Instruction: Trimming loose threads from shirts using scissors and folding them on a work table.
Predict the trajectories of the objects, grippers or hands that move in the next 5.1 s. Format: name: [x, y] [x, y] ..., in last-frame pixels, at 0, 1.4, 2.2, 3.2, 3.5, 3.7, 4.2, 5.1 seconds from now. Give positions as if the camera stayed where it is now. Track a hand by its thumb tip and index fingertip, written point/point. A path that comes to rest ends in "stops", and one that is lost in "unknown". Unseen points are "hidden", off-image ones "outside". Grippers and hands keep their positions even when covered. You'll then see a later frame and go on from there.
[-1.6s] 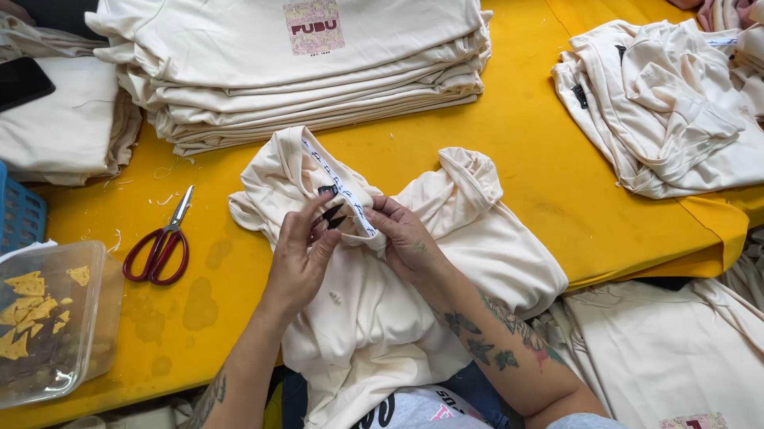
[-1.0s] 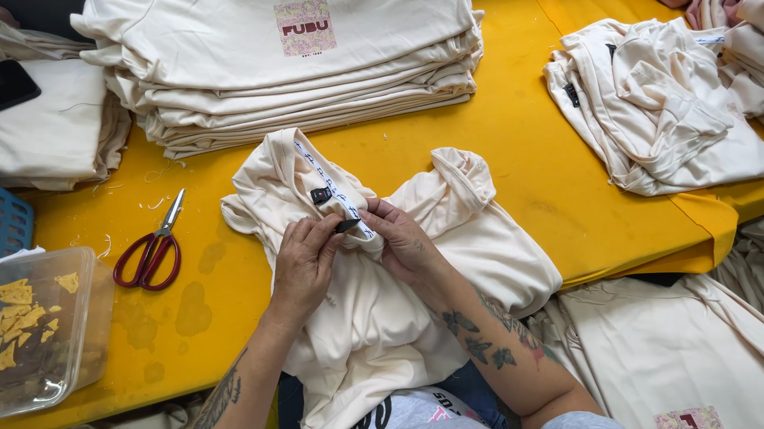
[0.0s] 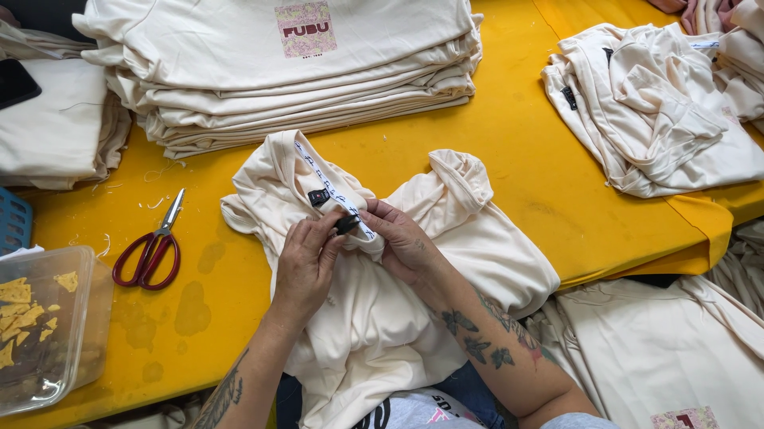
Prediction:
pink thread snips with black blades: [340, 226] [330, 256] [301, 250] [280, 236] [248, 233] [299, 233] [312, 239] [314, 245]
left hand: [342, 236]/[344, 211] [341, 235]/[339, 235] [326, 239]/[331, 236] [302, 219]/[307, 220] [266, 221]/[266, 220] [304, 245]/[302, 221] [312, 246]/[316, 232] [312, 248]/[315, 240]
right hand: [359, 214]/[354, 210] [347, 224]/[349, 223] [348, 223]/[342, 225] [344, 230]/[342, 208] [344, 231]/[342, 209] [343, 236]/[342, 211] [342, 237]/[342, 214] [337, 242]/[338, 217]

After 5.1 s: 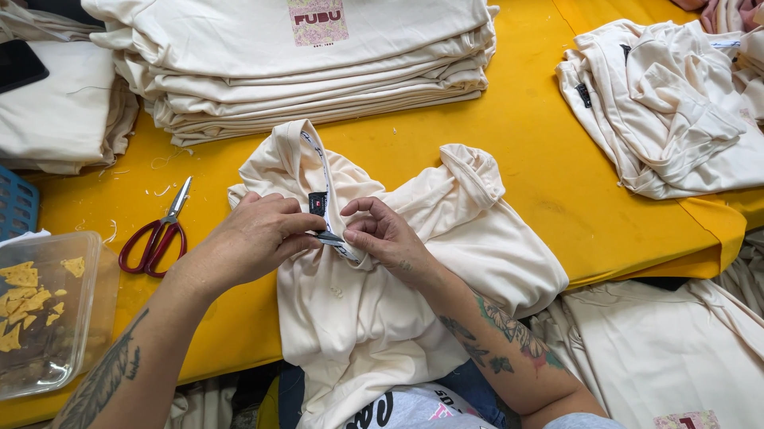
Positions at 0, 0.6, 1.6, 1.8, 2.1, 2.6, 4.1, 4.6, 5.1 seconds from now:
cream FUBU T-shirt: [382, 288] [382, 288] [383, 285] [383, 285] [382, 286] [376, 267] [368, 255] stops
pink thread snips with black blades: [322, 237] [337, 224] [334, 231] [328, 239] [330, 234] [297, 189] [313, 175] stops
left hand: [320, 240]/[323, 232] [338, 236]/[344, 210] [356, 228]/[349, 215] [350, 235]/[347, 222] [351, 228]/[350, 221] [312, 191]/[314, 185] [310, 182]/[312, 163] stops
right hand: [345, 236]/[346, 210] [372, 205]/[371, 189] [370, 208]/[371, 190] [368, 208]/[369, 187] [367, 208]/[367, 181] [347, 157]/[354, 132] [332, 157]/[330, 142] [329, 156]/[322, 137] [330, 159]/[324, 138]

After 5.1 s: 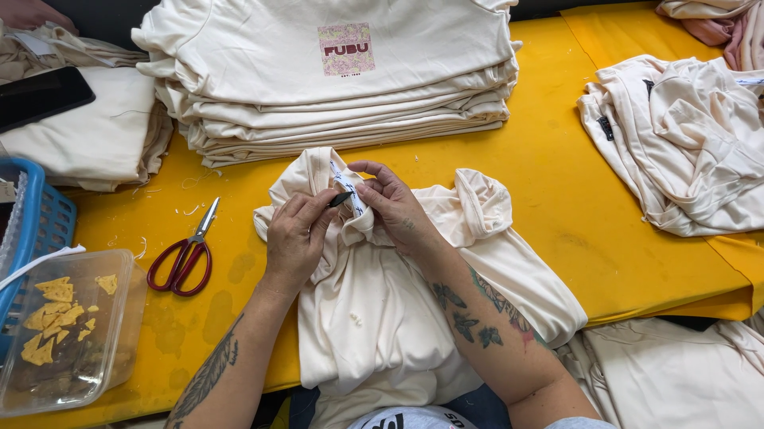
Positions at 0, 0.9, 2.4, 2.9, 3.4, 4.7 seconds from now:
cream FUBU T-shirt: [392, 281] [393, 284] [346, 407] outside outside outside
pink thread snips with black blades: [335, 201] [316, 188] [170, 217] stops
left hand: [336, 210]/[338, 189] [321, 199]/[322, 180] outside unknown

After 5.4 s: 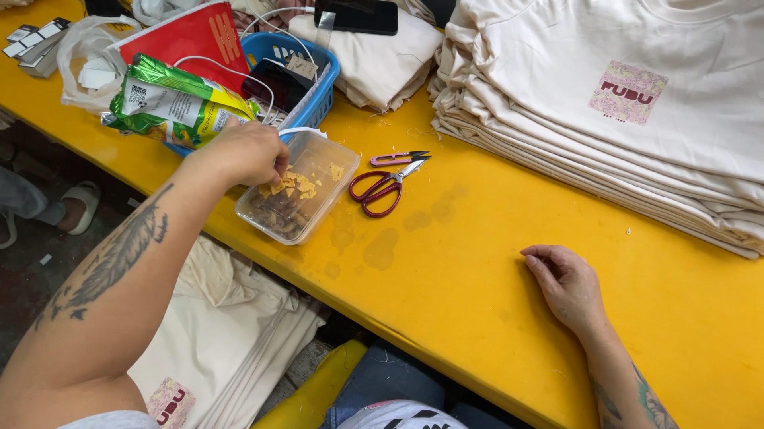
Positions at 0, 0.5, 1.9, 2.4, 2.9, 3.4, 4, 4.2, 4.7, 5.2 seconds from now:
pinch of yellow chips: [284, 185] [284, 185] [284, 185] [284, 185] [284, 185] [284, 185] [284, 185] [292, 182] [297, 177] [290, 170]
left hand: [278, 179]/[280, 176] [273, 178]/[281, 168] [287, 196]/[282, 178] [281, 194]/[282, 186] [283, 202]/[282, 186] [288, 203]/[285, 193] [297, 205]/[284, 198] [290, 189]/[283, 189] [301, 185]/[289, 182] [290, 178]/[280, 169]

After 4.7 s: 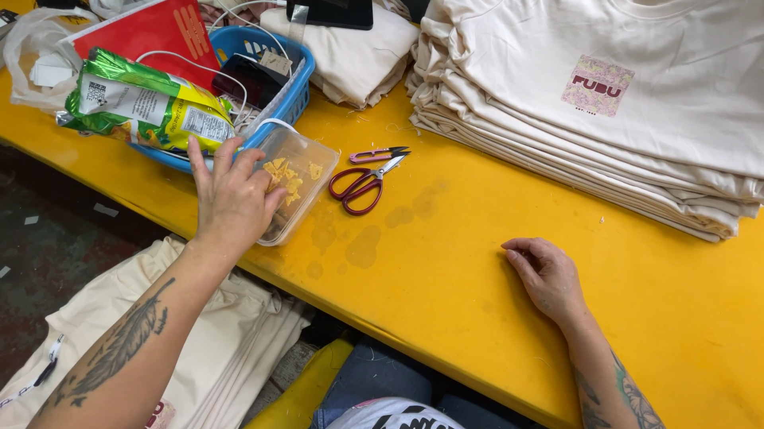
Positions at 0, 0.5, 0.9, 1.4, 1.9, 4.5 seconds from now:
left hand: [280, 185]/[268, 182] [268, 178]/[258, 168] [263, 161]/[256, 159] [530, 363]/[521, 368] [392, 368]/[395, 364] [390, 222]/[445, 227]
right hand: [509, 251]/[505, 245] [509, 253]/[506, 247] [508, 254]/[506, 248] [517, 255]/[512, 250] [516, 251]/[513, 246] outside

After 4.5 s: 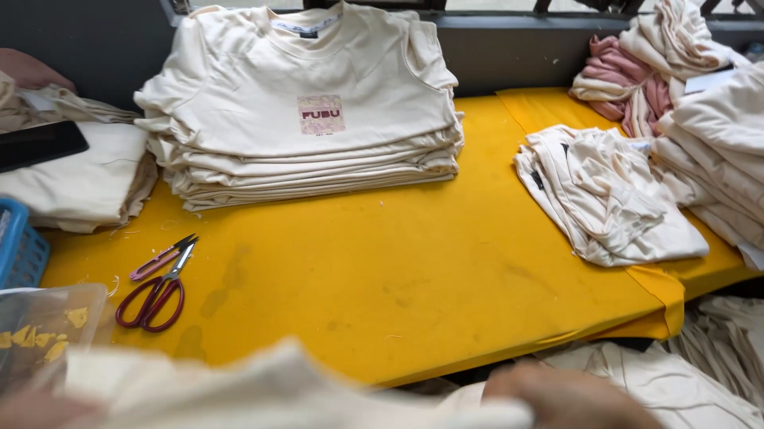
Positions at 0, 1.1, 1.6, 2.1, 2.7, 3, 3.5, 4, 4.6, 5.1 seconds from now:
cream FUBU T-shirt: [286, 393] [411, 254] [376, 224] [365, 212] [380, 201] [383, 197] [383, 195] [377, 197] [373, 182] [369, 202]
left hand: [17, 352]/[123, 313] [179, 159]/[170, 147] [251, 224]/[256, 195] [217, 264]/[219, 252] [219, 241]/[221, 235] [288, 234]/[282, 232] [183, 419]/[195, 420] [340, 331]/[353, 320] [181, 254]/[183, 253] [267, 265]/[266, 252]
right hand: [502, 423]/[483, 391] [534, 144]/[540, 131] [512, 257]/[510, 243] [525, 250]/[531, 250] [530, 222]/[529, 215] [543, 218]/[534, 215] [541, 221]/[532, 217] [455, 227]/[456, 209] [523, 154]/[515, 155] [476, 191]/[475, 194]

